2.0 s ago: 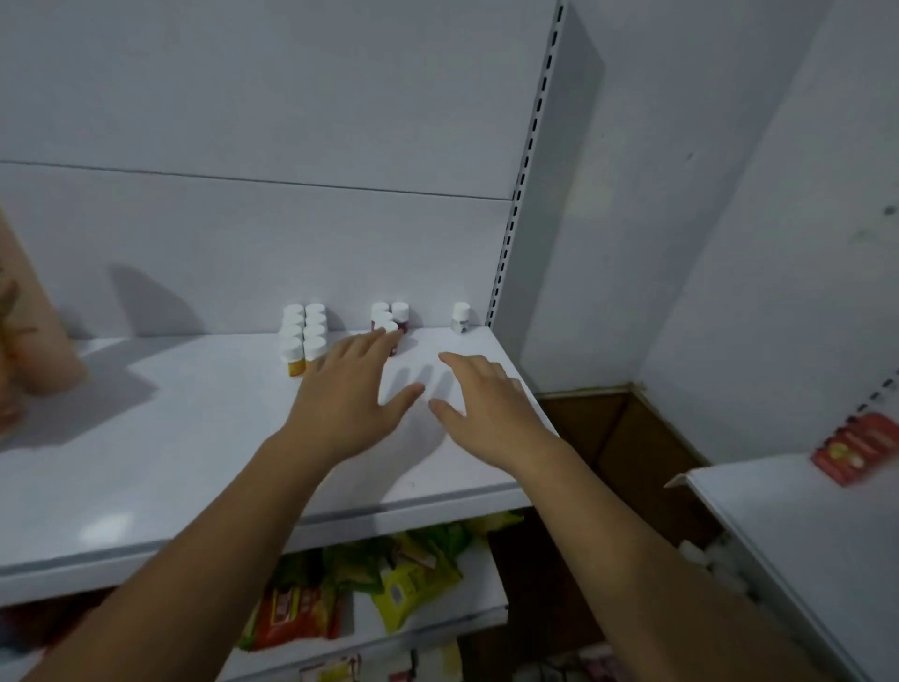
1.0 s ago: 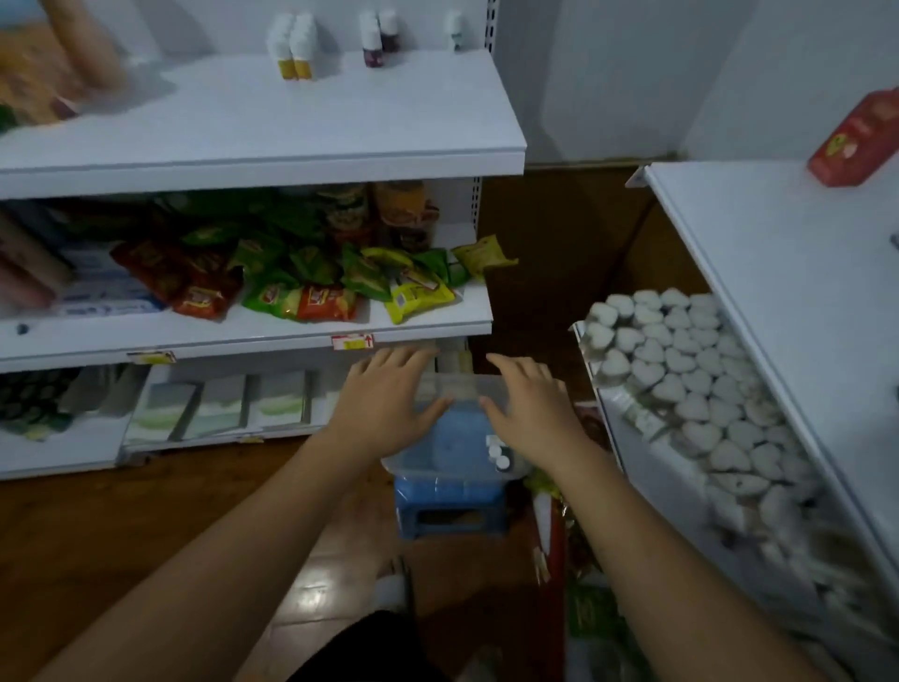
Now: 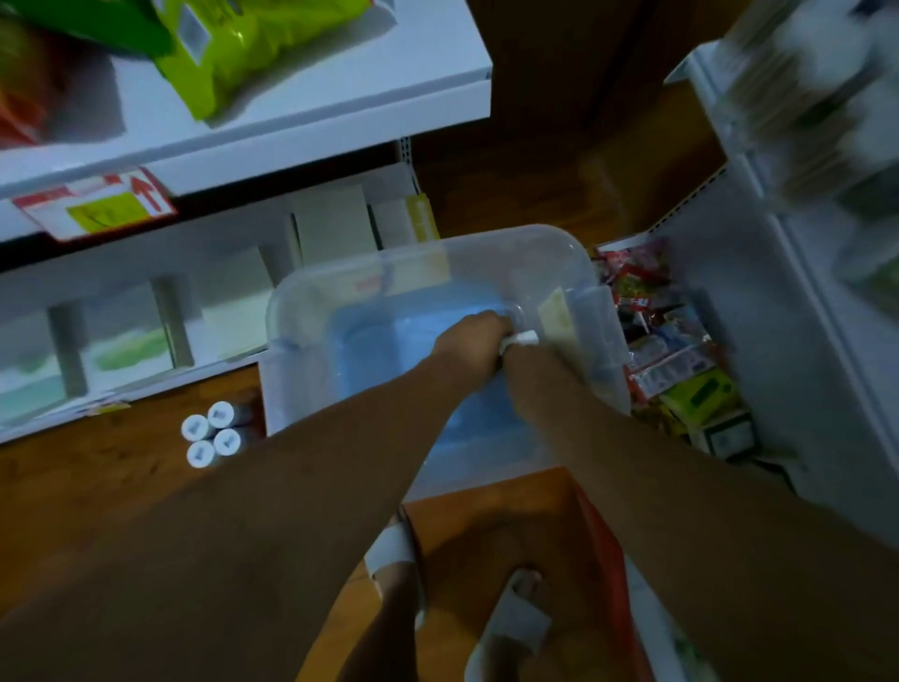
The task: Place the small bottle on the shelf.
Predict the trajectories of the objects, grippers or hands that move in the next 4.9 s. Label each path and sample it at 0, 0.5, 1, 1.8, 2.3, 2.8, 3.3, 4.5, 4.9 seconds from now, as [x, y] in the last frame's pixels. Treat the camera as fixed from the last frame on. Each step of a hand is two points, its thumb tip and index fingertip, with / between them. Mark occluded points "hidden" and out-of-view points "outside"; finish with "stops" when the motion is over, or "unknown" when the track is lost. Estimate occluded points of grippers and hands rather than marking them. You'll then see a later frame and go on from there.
small white bottle with green label: [520, 340] [471, 185] hidden hidden hidden hidden hidden hidden hidden
small bottle with dark red label: [546, 339] [602, 232] hidden hidden hidden hidden hidden hidden hidden
left hand: [497, 347]/[508, 342] [476, 255]/[483, 219] unknown
right hand: [520, 366]/[518, 362] [565, 262]/[567, 211] unknown

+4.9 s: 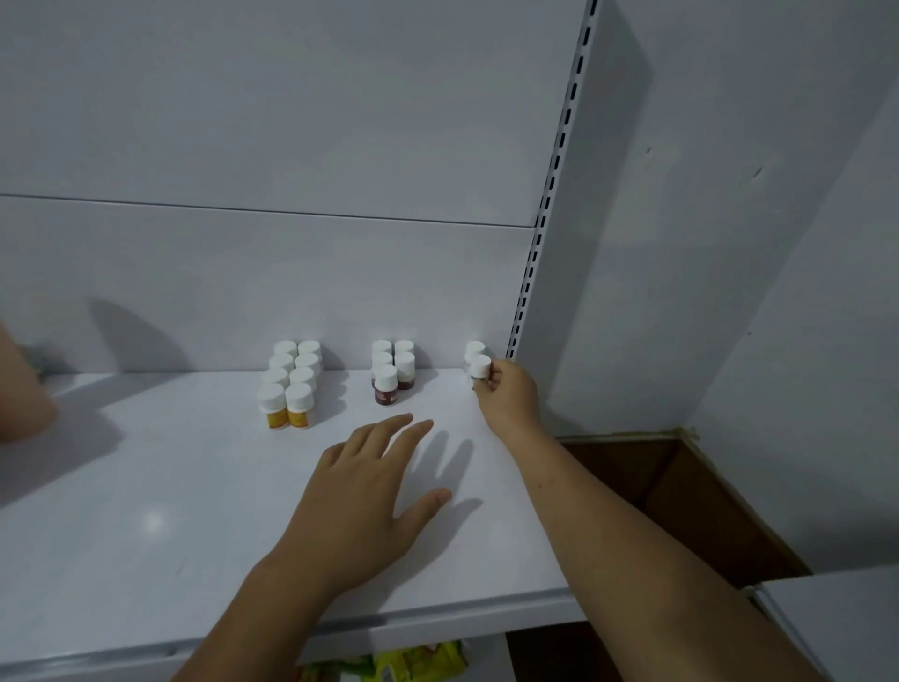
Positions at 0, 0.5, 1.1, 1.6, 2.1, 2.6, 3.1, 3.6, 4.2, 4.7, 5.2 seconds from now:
left hand: [448, 485]/[430, 415] [404, 393]/[397, 375] [367, 335]/[412, 356] [357, 341]/[399, 357] [365, 342]/[404, 359] [364, 343]/[407, 359] [390, 453]/[366, 363] outside outside outside outside
right hand: [480, 381]/[481, 384] [480, 367]/[478, 354] [419, 347]/[405, 349] [407, 376]/[399, 354] [407, 379]/[395, 360] [421, 380]/[411, 353] [442, 458]/[462, 388] outside outside outside outside

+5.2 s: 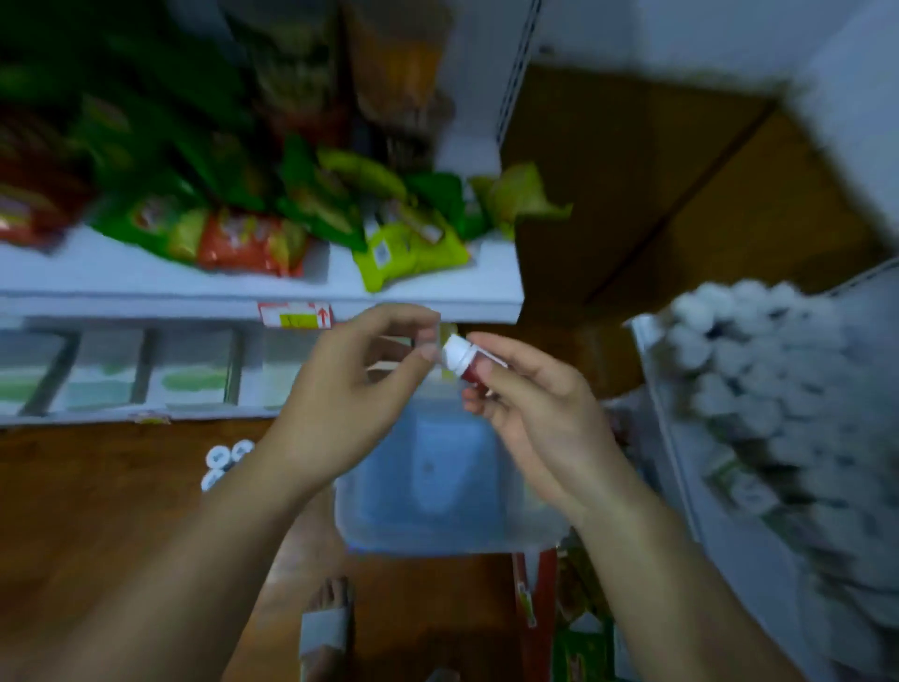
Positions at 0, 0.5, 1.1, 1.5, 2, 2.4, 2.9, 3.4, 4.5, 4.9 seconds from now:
small bottle with dark red label: [471, 361] hidden hidden outside outside outside outside stops

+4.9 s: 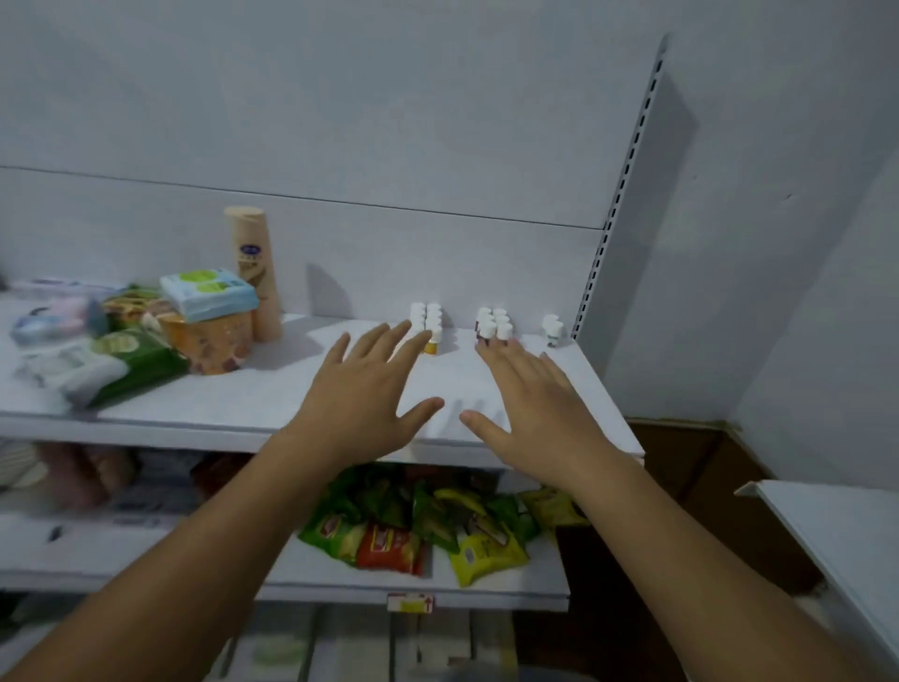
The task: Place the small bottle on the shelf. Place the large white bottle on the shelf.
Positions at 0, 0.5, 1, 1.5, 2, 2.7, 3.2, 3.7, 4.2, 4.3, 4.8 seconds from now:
large white bottle: hidden outside outside outside outside [238, 662] [184, 615] outside hidden hidden hidden
large white bottle: hidden outside outside outside outside [289, 670] [331, 589] outside hidden hidden hidden
left hand: [443, 396]/[426, 326] outside/[288, 574] outside outside outside [241, 662]/[235, 626] [158, 580]/[209, 501] outside/[219, 576] unknown
right hand: [463, 405]/[481, 337] outside/[359, 572] outside outside outside [281, 676]/[311, 645] [315, 587]/[373, 513] outside unknown

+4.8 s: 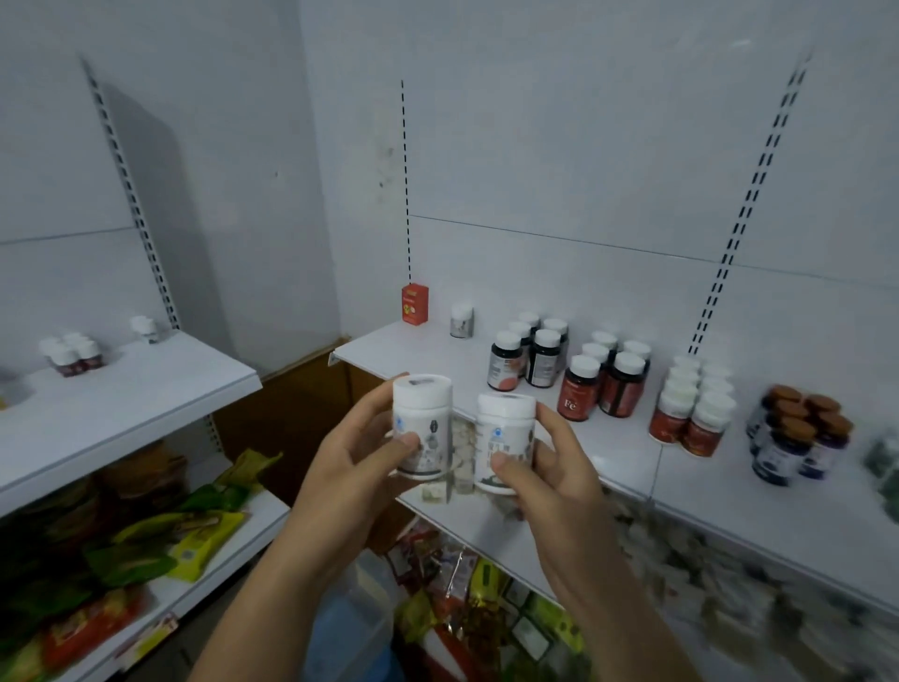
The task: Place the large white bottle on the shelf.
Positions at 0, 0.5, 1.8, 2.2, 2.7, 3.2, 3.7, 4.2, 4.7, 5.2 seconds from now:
large white bottle: [423, 426] [422, 370] [442, 337] stops
large white bottle: [504, 442] [463, 384] [455, 326] stops
left hand: [414, 439]/[418, 384] [417, 376]/[418, 349] [436, 311]/[452, 316] [442, 314]/[454, 313] [438, 316]/[450, 315] [410, 310]/[406, 297] [328, 444]/[294, 401] outside outside outside
right hand: [494, 458]/[521, 403] [452, 397]/[471, 362] [450, 344]/[450, 326] [450, 347]/[448, 327] [449, 348]/[451, 329] [419, 332]/[435, 311] [361, 441]/[360, 381] outside/[67, 614] outside outside

